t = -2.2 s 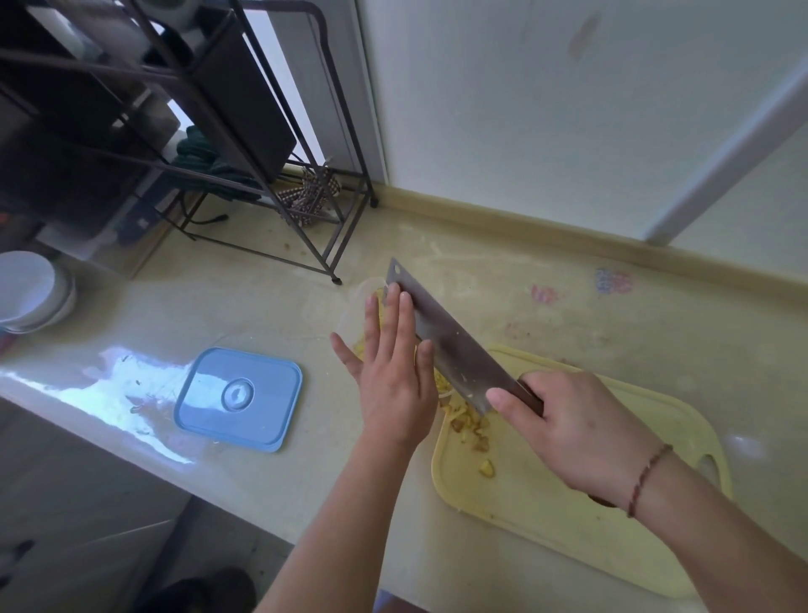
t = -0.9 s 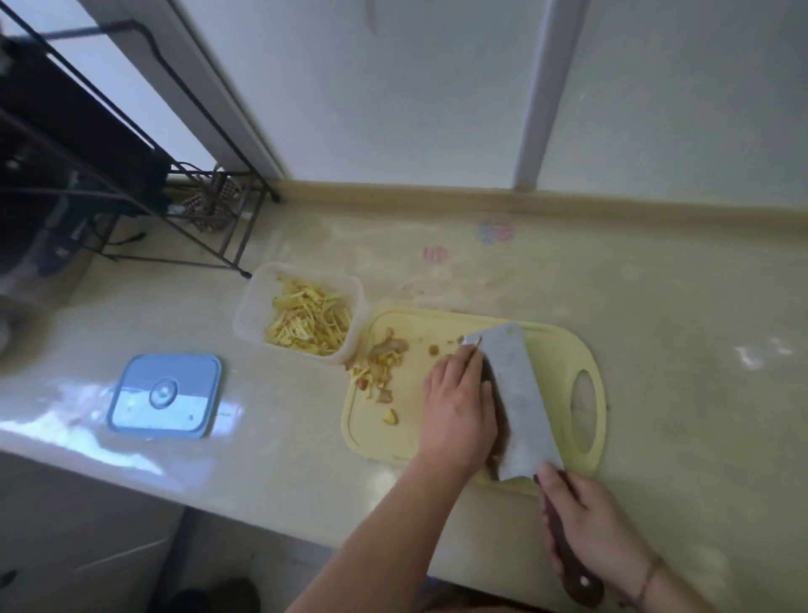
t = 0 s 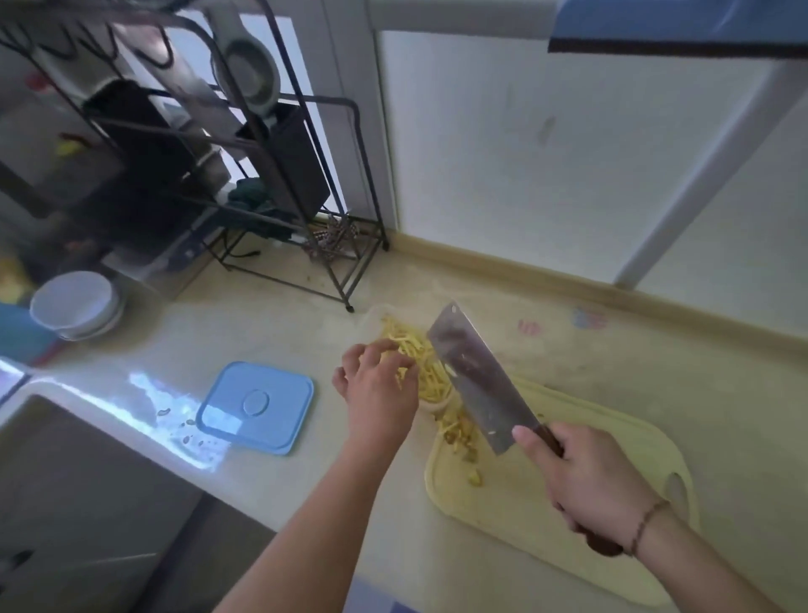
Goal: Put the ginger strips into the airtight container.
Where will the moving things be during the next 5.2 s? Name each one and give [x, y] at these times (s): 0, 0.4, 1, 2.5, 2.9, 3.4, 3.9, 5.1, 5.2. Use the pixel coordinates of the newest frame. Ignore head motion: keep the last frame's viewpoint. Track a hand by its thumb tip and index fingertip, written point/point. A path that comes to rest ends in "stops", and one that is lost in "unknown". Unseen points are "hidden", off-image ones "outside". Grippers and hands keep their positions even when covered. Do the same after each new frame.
cleaver with brown handle: [486, 386] [569, 433] [608, 481] [594, 486] stops
blue container lid: [256, 406] [256, 406] [256, 406] [266, 408] [260, 405] [315, 390] [306, 416] [306, 422] [306, 422]
clear plastic container: [414, 356] [414, 356] [414, 356] [414, 356] [414, 356] [414, 356] [414, 356] [394, 354] [392, 356]
ginger strips: [420, 358] [420, 358] [420, 358] [420, 358] [420, 358] [420, 358] [420, 358] [394, 357] [393, 358]
left hand: [414, 365]/[411, 362] [486, 387]/[487, 360] [544, 432]/[542, 427] [222, 392]/[215, 376] [211, 379]/[217, 374] [279, 331]/[296, 348] [298, 351]/[309, 356] [338, 345]/[333, 366] [339, 342]/[334, 361]
right hand: [516, 428]/[546, 468] [606, 480]/[624, 537] [648, 543]/[655, 609] [307, 428]/[304, 428] [299, 416]/[295, 423] [372, 416]/[370, 425] [451, 394]/[455, 389] [446, 382]/[439, 404] [435, 383]/[430, 400]

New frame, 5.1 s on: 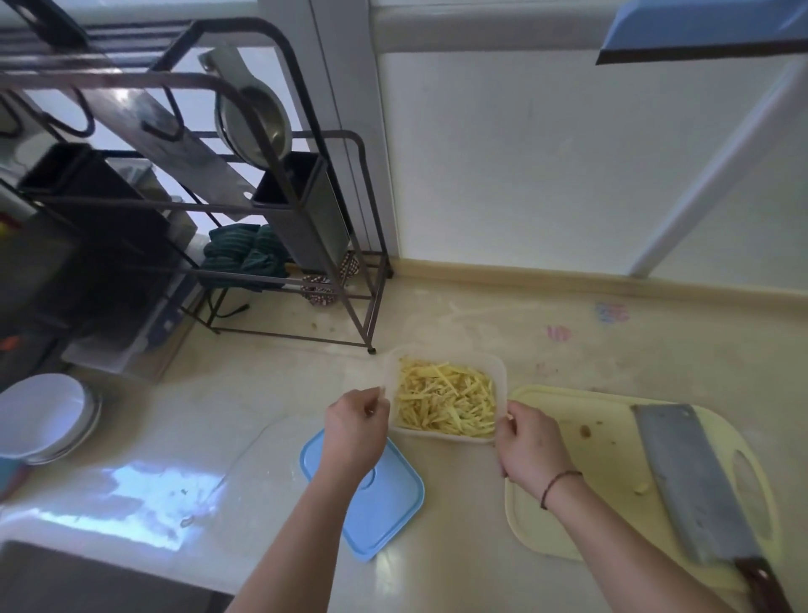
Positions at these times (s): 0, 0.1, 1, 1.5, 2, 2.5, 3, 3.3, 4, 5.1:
blue container lid: [369, 493] [369, 493] [390, 460] [445, 392] [440, 393] [443, 392] [442, 392] [442, 395] [435, 390] [443, 387]
clear plastic container: [444, 396] [445, 399] [448, 432] stops
left hand: [378, 398]/[378, 422] [381, 394]/[380, 417] [319, 426]/[327, 439] [377, 395]/[376, 387] [376, 402]/[373, 389] [394, 366]/[383, 342] [407, 372]/[397, 341] [383, 342]/[391, 366] [409, 361]/[394, 340] [444, 429]/[405, 341]
right hand: [507, 413]/[506, 438] [495, 416]/[494, 435] [465, 456]/[457, 477] [505, 427]/[513, 422] [494, 422]/[498, 399] [491, 397]/[515, 363] [475, 397]/[499, 360] [498, 347]/[498, 375] [436, 386]/[448, 383] [444, 377]/[449, 381]

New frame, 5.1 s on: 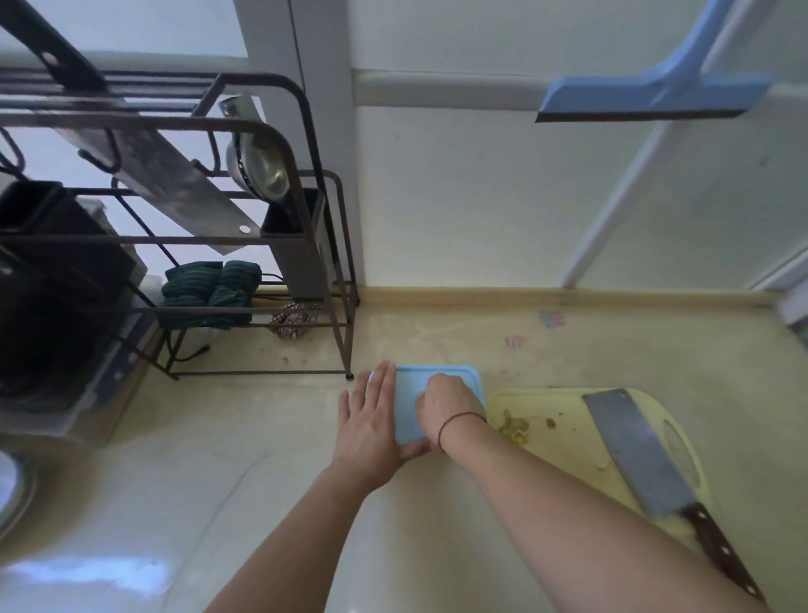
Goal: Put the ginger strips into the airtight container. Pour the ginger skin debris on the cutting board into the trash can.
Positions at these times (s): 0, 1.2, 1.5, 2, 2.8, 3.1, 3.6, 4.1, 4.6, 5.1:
cleaver with brown handle: [646, 465] [686, 421] [690, 411] [692, 410] [692, 410] [692, 410] [692, 410] hidden hidden hidden
yellow cutting board: [591, 455] [591, 455] [591, 455] [596, 462] [599, 502] [609, 513] [576, 562] outside outside outside
ginger skin scraps: [513, 428] [513, 428] [513, 428] [513, 428] [516, 491] [526, 515] [480, 598] outside outside outside
left hand: [438, 437]/[386, 361] [545, 485]/[485, 457] [520, 487]/[483, 459] [523, 481]/[491, 461] [487, 521]/[484, 498] [500, 536]/[495, 519] outside outside outside outside
right hand: [427, 389]/[430, 394] [747, 468]/[739, 467] [751, 455]/[746, 454] [699, 473]/[707, 485] [702, 512]/[713, 505] [706, 500]/[702, 498] [673, 527]/[666, 523] outside outside outside

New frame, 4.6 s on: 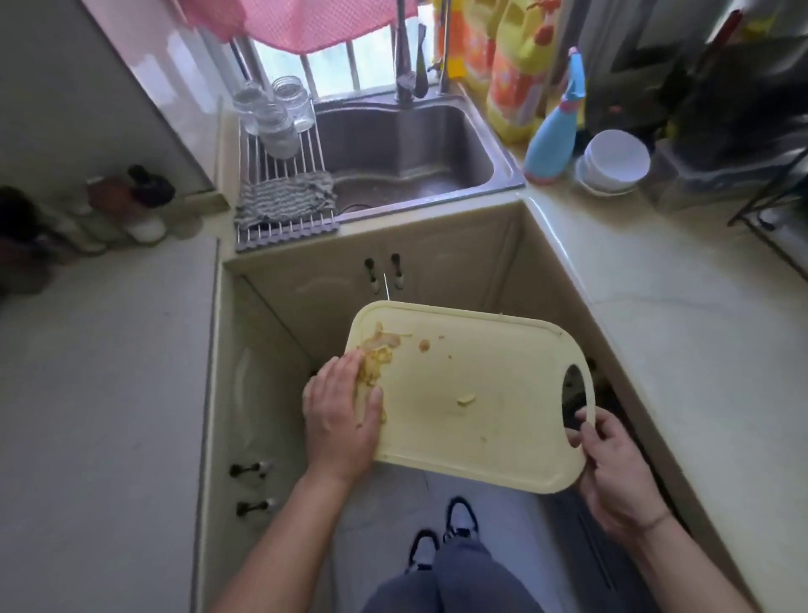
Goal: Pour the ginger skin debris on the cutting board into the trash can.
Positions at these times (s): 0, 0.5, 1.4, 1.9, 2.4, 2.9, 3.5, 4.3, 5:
yellow cutting board: [467, 394] [410, 376] [401, 381] [400, 386] [397, 373] [395, 395] [397, 376] [389, 391] [418, 381]
ginger skin scraps: [375, 356] [339, 357] [346, 378] [345, 388] [345, 398] [345, 398] [345, 398] [345, 398] hidden
left hand: [374, 386]/[359, 353] [358, 371]/[324, 347] [390, 378]/[382, 357] [344, 396]/[331, 382] [379, 401]/[371, 385] [389, 383]/[376, 362] [338, 414]/[323, 412] [331, 397]/[333, 402] [344, 372]/[347, 370]
right hand: [581, 423]/[570, 421] [487, 375]/[480, 371] [436, 385]/[428, 379] [431, 391]/[425, 385] [422, 382]/[420, 378] [414, 400]/[412, 397] [424, 384]/[424, 380] [411, 402]/[410, 398] [470, 387]/[467, 373]

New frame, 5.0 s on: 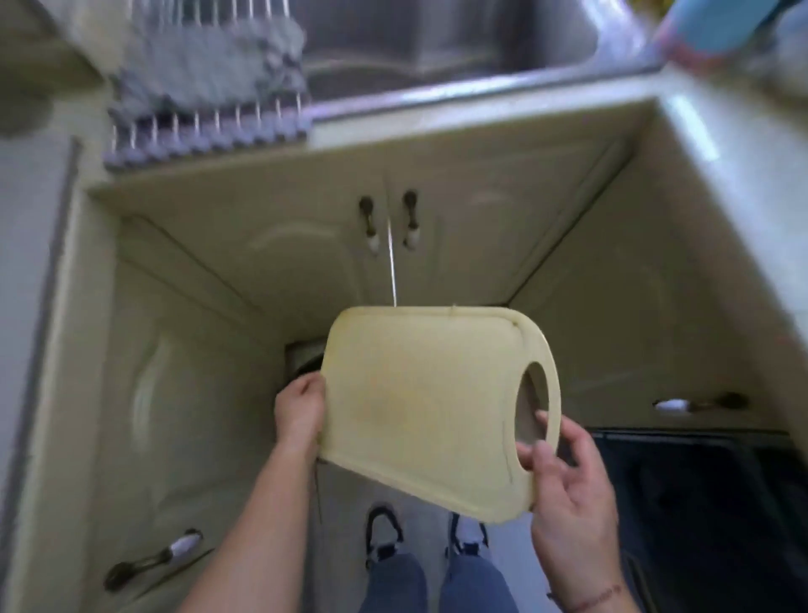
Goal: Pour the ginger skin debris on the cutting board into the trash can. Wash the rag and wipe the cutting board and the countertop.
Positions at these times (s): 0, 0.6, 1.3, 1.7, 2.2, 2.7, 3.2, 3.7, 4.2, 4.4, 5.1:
yellow cutting board: [436, 404] outside outside outside hidden hidden hidden hidden hidden hidden hidden
grey striped rag: [208, 66] [208, 66] [208, 66] [208, 66] [208, 66] [208, 66] [218, 94] [269, 15] outside outside outside
left hand: [320, 380]/[325, 374] outside outside outside outside [350, 139]/[342, 132] [237, 93]/[213, 99] outside outside outside outside
right hand: [537, 444]/[532, 420] outside outside unknown

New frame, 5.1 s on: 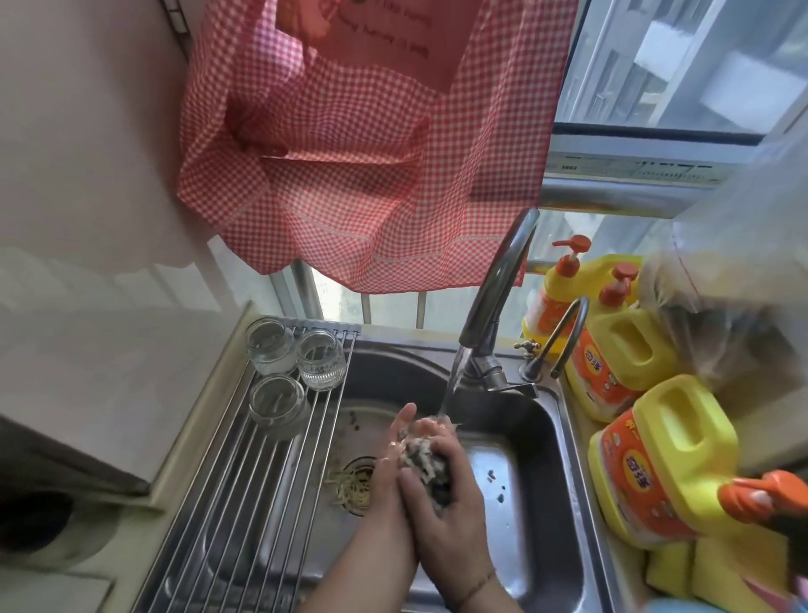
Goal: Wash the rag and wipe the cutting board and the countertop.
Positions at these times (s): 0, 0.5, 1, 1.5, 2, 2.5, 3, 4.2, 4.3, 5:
grey striped rag: [427, 465] [440, 466] [432, 469] [432, 463] [422, 471] [438, 488] [436, 483] [409, 507] [403, 516] outside
faucet lever handle: [511, 387] [511, 387] [511, 387] [511, 387] [511, 387] [515, 388] [509, 364] stops
left hand: [434, 419]/[435, 408] [432, 421]/[440, 437] [427, 447]/[420, 431] [397, 422]/[450, 421] [425, 435]/[452, 434] [453, 463]/[438, 456] [426, 439]/[438, 442] [424, 490]/[420, 483] [419, 514]/[417, 502] [453, 611]/outside
right hand: [400, 475]/[412, 446] [420, 449]/[430, 467] [418, 475]/[412, 455] [413, 457]/[413, 458] [429, 424]/[417, 444] [515, 396]/[504, 410] [489, 397]/[486, 387] [431, 487]/[429, 505] [442, 484]/[428, 502] outside

